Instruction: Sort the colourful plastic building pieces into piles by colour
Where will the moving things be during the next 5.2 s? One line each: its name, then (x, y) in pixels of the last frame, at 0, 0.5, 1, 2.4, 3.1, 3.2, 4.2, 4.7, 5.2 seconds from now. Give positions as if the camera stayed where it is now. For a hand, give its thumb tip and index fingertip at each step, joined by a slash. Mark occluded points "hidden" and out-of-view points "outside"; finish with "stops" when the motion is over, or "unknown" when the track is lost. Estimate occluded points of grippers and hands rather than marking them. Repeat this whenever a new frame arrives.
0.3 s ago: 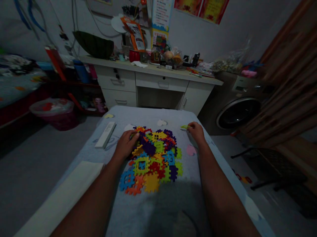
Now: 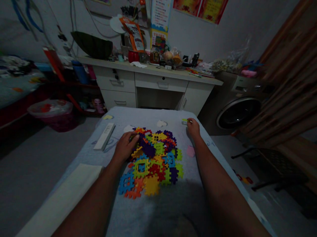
yellow square frame piece: hidden hidden hidden hidden hidden hidden (156, 138) (176, 125) (189, 134)
left hand: (138, 136)/(138, 135) (138, 136)/(137, 135) (136, 135)/(137, 135) (138, 137)/(137, 136) (137, 137)/(137, 136) (138, 137)/(137, 137) (131, 133)/(138, 139) (135, 137)/(138, 138) (133, 141)/(138, 139)
right hand: (188, 124)/(186, 120) (184, 129)/(182, 126) (174, 134)/(173, 133) (168, 125)/(167, 125) (176, 141)/(171, 139) (173, 136)/(169, 133) (156, 143)/(157, 140) (178, 123)/(179, 122) (192, 132)/(192, 131)

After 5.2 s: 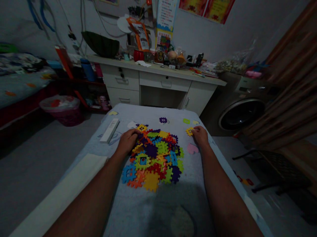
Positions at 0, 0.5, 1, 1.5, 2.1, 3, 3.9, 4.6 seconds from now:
yellow gear piece: (163, 134) (163, 134) (163, 134) (163, 134) (166, 130) (191, 128) stops
right hand: (192, 131)/(193, 129) (189, 134)/(191, 131) (179, 131)/(179, 129) (166, 137)/(164, 132) (170, 132)/(169, 127) (194, 127)/(195, 126) (187, 132)/(189, 128) (191, 131)/(191, 128)

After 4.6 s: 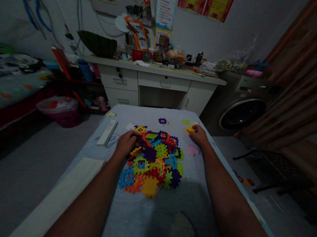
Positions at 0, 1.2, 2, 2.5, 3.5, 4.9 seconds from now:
purple ring piece: (163, 135) (163, 135) (167, 126) (164, 121) (164, 120) hidden
purple gear piece: hidden hidden hidden hidden (174, 137) (162, 121)
right hand: (191, 132)/(191, 129) (183, 125)/(184, 123) (171, 126)/(170, 124) (170, 123)/(168, 121) (179, 138)/(177, 137) (161, 134)/(155, 131)

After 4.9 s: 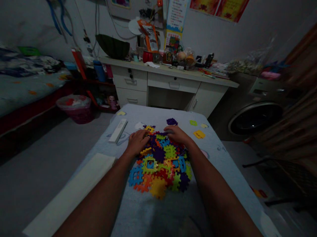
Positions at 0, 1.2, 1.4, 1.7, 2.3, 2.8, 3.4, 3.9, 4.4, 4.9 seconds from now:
purple flat toothed piece: (167, 134) (178, 122) stops
orange square piece: (175, 139) (175, 139) (175, 139) (175, 139) (175, 139) (175, 139) (175, 139) (171, 139) (175, 137) (195, 138)
purple window piece: (150, 127) (150, 127) (150, 127) (150, 127) (148, 128) (149, 133) (149, 139) stops
left hand: (148, 137)/(150, 134) (148, 136)/(150, 133) (148, 137)/(150, 133) (149, 136)/(150, 134) (144, 131)/(146, 127) (147, 133)/(149, 131) (148, 134)/(149, 133) (149, 136)/(149, 134) (145, 135)/(149, 134) (146, 137)/(149, 134)
right hand: (169, 135)/(164, 132) (181, 125)/(181, 122) (181, 126)/(179, 123) (179, 125)/(177, 122) (154, 132)/(148, 130) (154, 138)/(146, 137) (178, 131)/(174, 132) (173, 141)/(169, 134) (177, 137)/(176, 135) (198, 135)/(195, 134)

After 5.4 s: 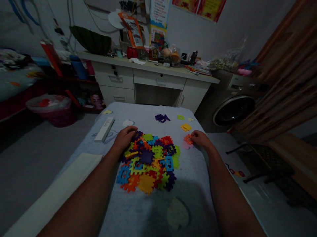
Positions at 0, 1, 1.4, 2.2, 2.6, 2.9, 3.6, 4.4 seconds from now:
right hand: (192, 139)/(191, 138) (191, 140)/(192, 139) (191, 139)/(191, 138) (171, 140)/(168, 135) (170, 139)/(168, 138) (170, 139)/(167, 136) (171, 139)/(168, 137) (172, 138)/(170, 133)

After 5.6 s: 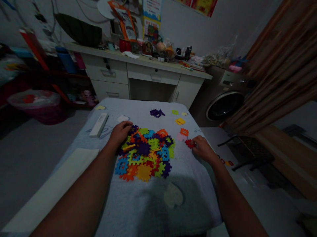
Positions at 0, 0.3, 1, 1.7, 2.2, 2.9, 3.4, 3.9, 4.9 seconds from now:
purple open frame piece: (168, 141) (168, 141) (168, 141) (169, 140) (163, 116) (157, 112) (157, 112) hidden hidden
purple window piece: (134, 129) (134, 129) (134, 129) (134, 129) (134, 129) (134, 129) (132, 130) (151, 116) (157, 115)
left hand: (131, 127)/(133, 125) (131, 128)/(133, 125) (131, 128)/(133, 125) (129, 127)/(133, 125) (130, 124)/(133, 125) (123, 119)/(131, 123) (123, 118)/(131, 122) (127, 120)/(132, 123) (124, 124)/(126, 121)
right hand: (195, 148)/(192, 146) (188, 148)/(189, 140) (187, 147)/(189, 140) (172, 138)/(169, 137) (167, 117)/(167, 116) (154, 121)/(151, 118) (143, 130)/(133, 127) (156, 117)/(154, 116) unknown

